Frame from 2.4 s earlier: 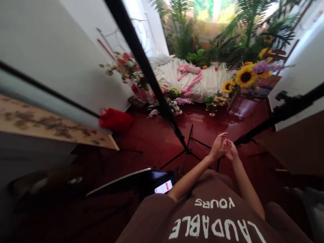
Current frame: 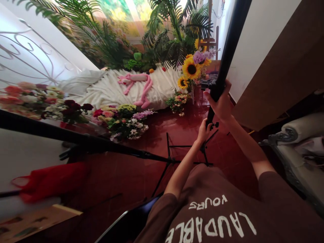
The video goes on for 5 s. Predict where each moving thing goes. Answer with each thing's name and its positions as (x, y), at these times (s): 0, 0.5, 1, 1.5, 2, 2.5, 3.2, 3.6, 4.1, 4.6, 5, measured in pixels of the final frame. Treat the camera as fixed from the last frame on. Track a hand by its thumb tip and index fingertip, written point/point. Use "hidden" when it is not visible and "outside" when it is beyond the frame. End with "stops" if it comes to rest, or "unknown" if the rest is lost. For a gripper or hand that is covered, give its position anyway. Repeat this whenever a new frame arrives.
black light stand with hanging power cord: (217, 92) (211, 113) (211, 115) (211, 114) (210, 114) (212, 120) stops
black light stand: (96, 143) (96, 143) (96, 143) (96, 143) (96, 143) (96, 143) (96, 143) (102, 142) (104, 143) (95, 143) (100, 142)
left hand: (212, 123)/(211, 119) (210, 125)/(207, 118) (211, 124)/(209, 120) (211, 124)/(209, 120) (211, 124)/(209, 119) (172, 151)/(174, 150) (126, 155)/(135, 149) (133, 154)/(136, 149) (136, 154)/(138, 150) stops
right hand: (204, 93)/(221, 76) (203, 114)/(212, 103) (217, 130)/(217, 120) (219, 125)/(218, 119) (216, 121)/(215, 120) (201, 140)/(201, 141) (148, 155)/(153, 159) (145, 154)/(154, 156) (148, 159)/(147, 153) (78, 157)/(73, 133) (92, 152)/(90, 139)

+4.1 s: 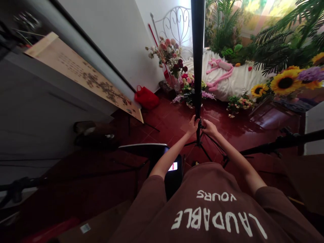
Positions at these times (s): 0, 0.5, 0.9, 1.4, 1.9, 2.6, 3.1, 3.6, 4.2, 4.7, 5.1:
black light stand with hanging power cord: (272, 146) (272, 146) (272, 146) (272, 146) (272, 146) (272, 146) (272, 146) (272, 146) (279, 140) stops
black light stand: (198, 98) (197, 94) (198, 96) (197, 110) (197, 112) stops
right hand: (201, 128)/(204, 125) (188, 96)/(195, 81) (191, 98)/(195, 90) (192, 112)/(196, 107) (199, 126)/(204, 124) (200, 127)/(204, 128) (217, 142)/(218, 141) (264, 161)/(265, 163) (282, 157)/(280, 157) (283, 160)/(277, 157) (274, 138)/(273, 141)

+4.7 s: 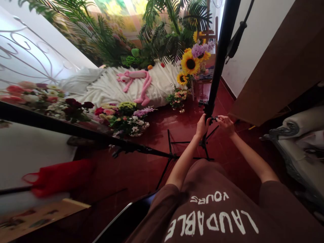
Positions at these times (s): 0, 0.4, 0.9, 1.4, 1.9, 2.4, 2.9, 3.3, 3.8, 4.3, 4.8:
black light stand with hanging power cord: (209, 109) (209, 109) (214, 84) (213, 85) (214, 86) (215, 91) stops
black light stand: (129, 146) (129, 146) (129, 146) (129, 146) (129, 146) (129, 146) (129, 146) (129, 147) (127, 148) (129, 149) (111, 143)
left hand: (210, 118)/(208, 115) (209, 119)/(207, 112) (210, 118)/(209, 114) (210, 118)/(209, 114) (210, 118)/(209, 114) (193, 130)/(194, 128) (139, 156)/(141, 155) (140, 147)/(139, 146) stops
right hand: (219, 121)/(216, 121) (202, 112)/(205, 113) (202, 87)/(203, 92) (214, 122)/(214, 115) (215, 113)/(216, 113) (205, 130)/(205, 131) unknown

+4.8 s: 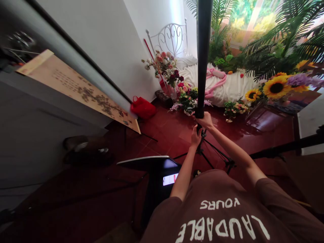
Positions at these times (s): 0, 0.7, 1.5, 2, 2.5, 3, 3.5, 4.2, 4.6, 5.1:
black light stand with hanging power cord: (315, 138) (315, 138) (315, 138) (315, 138) (315, 138) (315, 138) (323, 127) (323, 127) outside (301, 144)
black light stand: (199, 113) (200, 104) stops
right hand: (194, 116)/(197, 119) (201, 131)/(203, 125) (203, 135)/(207, 137) (207, 137)/(209, 138) (238, 158)/(239, 159) (289, 166)/(281, 167) (284, 159)/(284, 160) (306, 152)/(313, 149) outside (290, 140)/(298, 135)

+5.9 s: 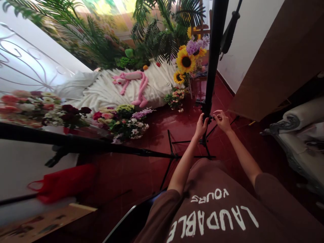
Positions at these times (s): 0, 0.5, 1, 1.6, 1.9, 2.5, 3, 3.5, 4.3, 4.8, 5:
black light stand: (89, 145) (89, 145) (89, 145) (89, 145) (85, 141) (91, 143) (98, 142) (103, 151) (123, 155) (123, 154) (125, 154)
right hand: (213, 116)/(214, 113) (213, 114)/(211, 114) (203, 134)/(202, 134) (170, 147)/(169, 149) (149, 151)/(152, 154) (144, 158)/(151, 153) (112, 155)/(106, 139) (98, 160)/(104, 149) (147, 157)/(153, 152) (145, 152)/(151, 156) (147, 155)/(151, 154)

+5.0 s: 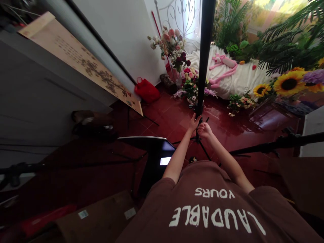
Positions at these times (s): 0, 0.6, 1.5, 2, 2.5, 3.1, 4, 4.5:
black light stand with hanging power cord: (286, 142) (286, 142) (287, 141) (285, 140) (288, 142) outside (317, 125) outside
left hand: (201, 115)/(201, 114) (216, 137)/(216, 135) (275, 147)/(273, 146) (275, 148)/(273, 145) unknown
right hand: (201, 122)/(204, 125) (226, 142)/(228, 139) (277, 155)/(278, 158) (276, 156)/(279, 158) (278, 137)/(284, 137) (314, 130)/outside (283, 152)/(285, 149) (265, 155)/(261, 159)

